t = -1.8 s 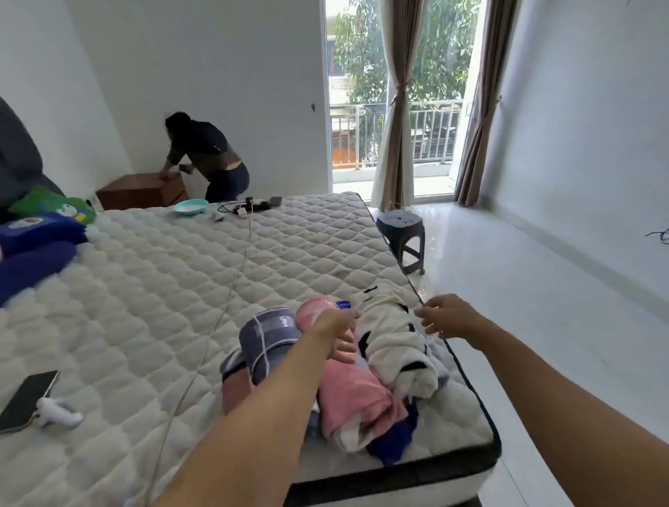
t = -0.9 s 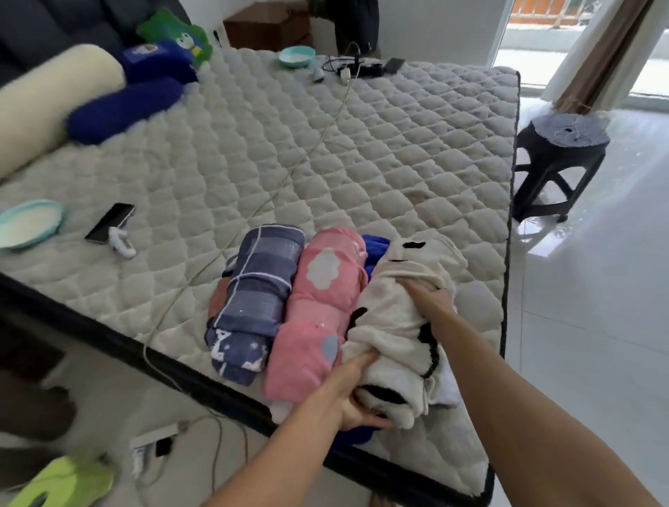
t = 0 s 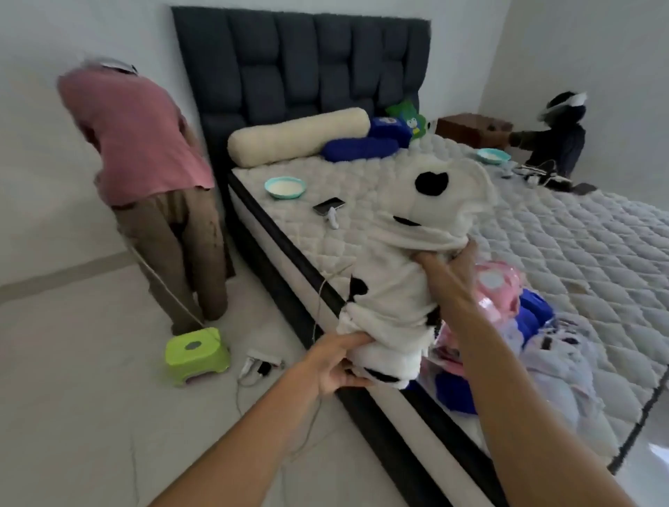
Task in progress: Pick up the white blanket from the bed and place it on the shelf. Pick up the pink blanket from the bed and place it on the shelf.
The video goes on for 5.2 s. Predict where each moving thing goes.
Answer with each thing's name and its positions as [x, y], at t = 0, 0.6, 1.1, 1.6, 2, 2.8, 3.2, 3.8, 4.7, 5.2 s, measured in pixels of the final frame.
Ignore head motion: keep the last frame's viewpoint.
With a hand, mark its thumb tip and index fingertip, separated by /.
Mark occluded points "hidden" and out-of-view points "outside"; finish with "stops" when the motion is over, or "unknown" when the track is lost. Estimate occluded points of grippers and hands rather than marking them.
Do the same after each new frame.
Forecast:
white blanket with black spots: [410, 272] outside hidden hidden hidden hidden hidden hidden hidden hidden
pink rolled blanket: [491, 298] [491, 298] [491, 298] [491, 298] [491, 298] [491, 298] [491, 298] [491, 298] [463, 307] [476, 308]
left hand: [378, 339]/[378, 337] outside outside unknown
right hand: [415, 250]/[452, 233] outside unknown

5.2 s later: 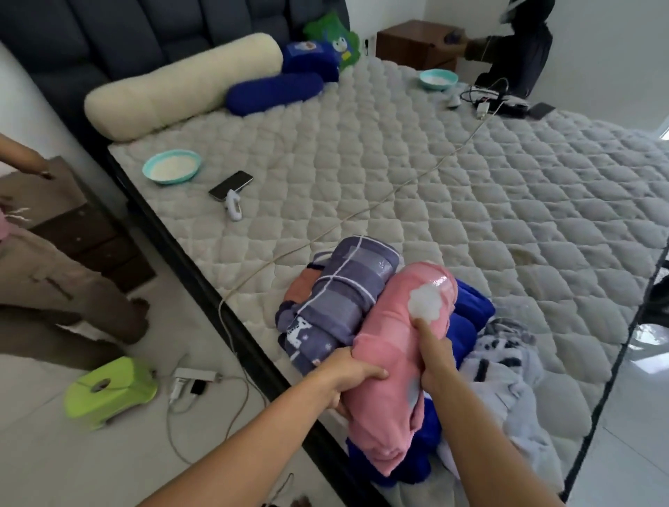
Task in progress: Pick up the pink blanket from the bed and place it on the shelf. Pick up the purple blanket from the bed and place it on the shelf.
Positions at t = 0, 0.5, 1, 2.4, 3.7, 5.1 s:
pink rolled blanket: [399, 361] [274, 312] outside hidden hidden hidden
left hand: [390, 371]/[372, 360] [240, 377]/[227, 328] outside unknown
right hand: [414, 312]/[428, 335] [288, 265]/[320, 259] outside unknown

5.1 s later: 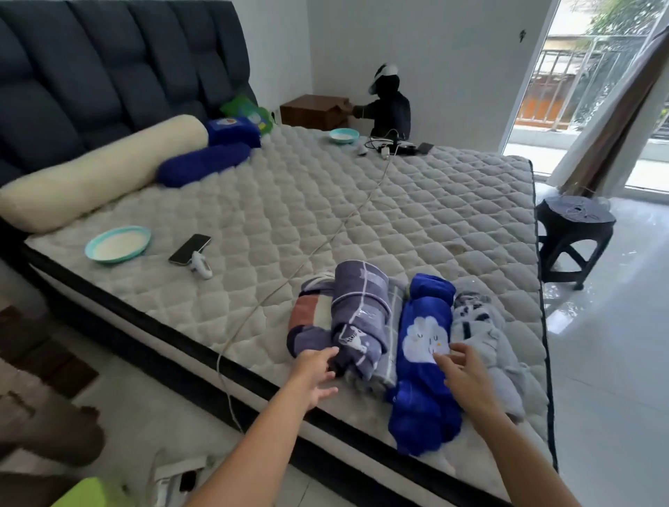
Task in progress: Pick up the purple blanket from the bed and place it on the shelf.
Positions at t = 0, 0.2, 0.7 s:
left hand: [340, 352]/[336, 356] [346, 317]/[345, 328] [352, 301]/[347, 310]
right hand: [434, 356]/[444, 349] [392, 316]/[402, 317] [363, 295]/[371, 310]

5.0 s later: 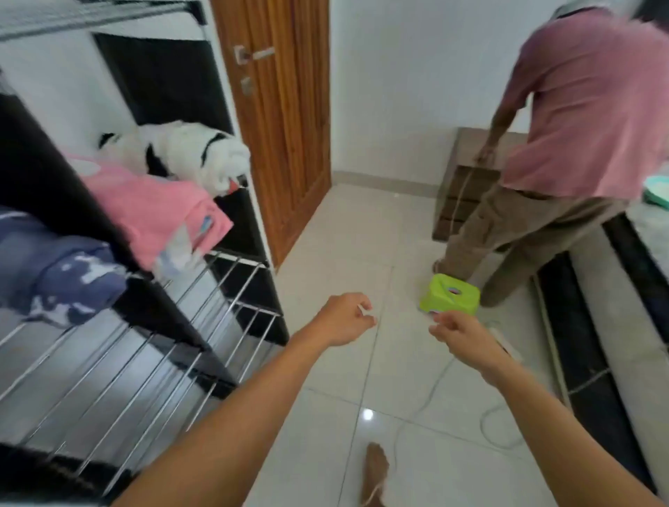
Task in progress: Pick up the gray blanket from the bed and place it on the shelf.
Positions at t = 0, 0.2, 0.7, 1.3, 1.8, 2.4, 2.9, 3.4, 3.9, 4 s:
gray blanket with black print: outside outside outside outside outside outside outside outside [263, 299] [193, 301]
left hand: [374, 317]/[369, 310] [546, 373]/[552, 377] outside outside outside outside outside [649, 364]/[593, 336] [238, 367]/[255, 351] [179, 376]/[197, 354]
right hand: [427, 328]/[429, 321] outside/[666, 432] outside outside outside outside outside outside [255, 298]/[257, 241] [177, 302]/[183, 245]

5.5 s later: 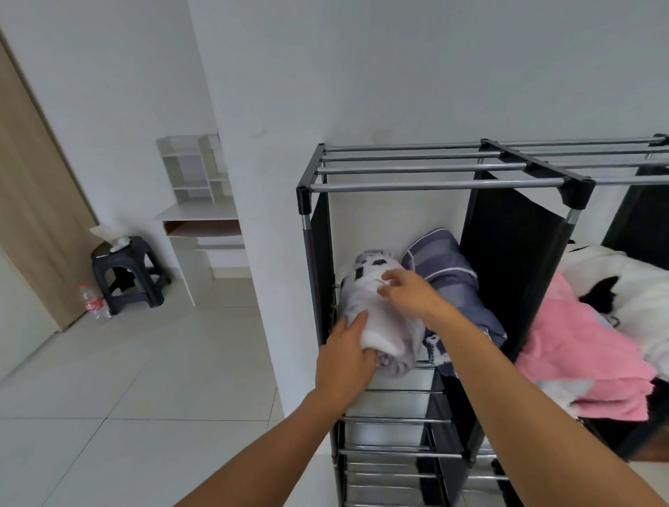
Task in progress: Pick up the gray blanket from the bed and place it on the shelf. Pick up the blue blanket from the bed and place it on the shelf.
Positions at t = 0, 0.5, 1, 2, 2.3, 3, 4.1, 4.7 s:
left hand: [368, 343]/[364, 306] [430, 355]/[435, 345] unknown
right hand: [379, 289]/[381, 277] [455, 389]/[448, 378] unknown

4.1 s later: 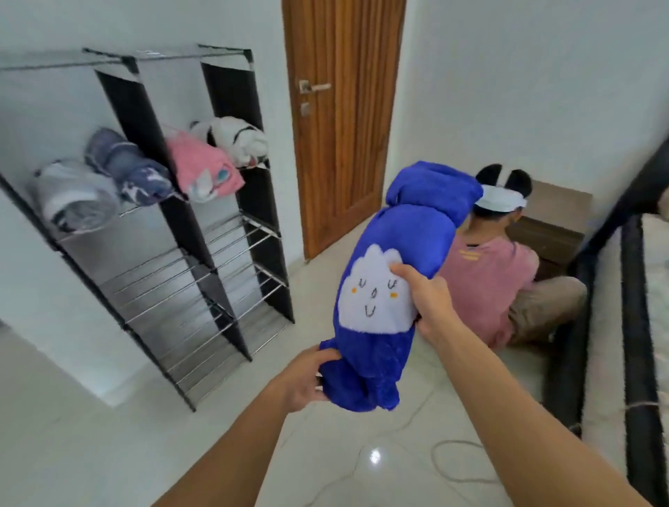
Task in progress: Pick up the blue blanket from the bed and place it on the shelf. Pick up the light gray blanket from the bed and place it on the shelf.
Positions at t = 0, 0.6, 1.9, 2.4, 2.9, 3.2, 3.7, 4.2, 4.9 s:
blue blanket with cloud face: [389, 287] [271, 250] [250, 208] [248, 193] [259, 206] hidden hidden hidden hidden
left hand: [348, 354]/[350, 348] [281, 285]/[283, 290] [255, 234]/[250, 225] [262, 229]/[256, 225] [381, 257]/[381, 256] [465, 340]/[469, 338] outside outside outside
right hand: [390, 266]/[400, 261] [262, 229]/[272, 235] [263, 228]/[259, 223] [296, 231]/[305, 223] [408, 273]/[410, 275] [514, 390]/[514, 390] outside outside outside

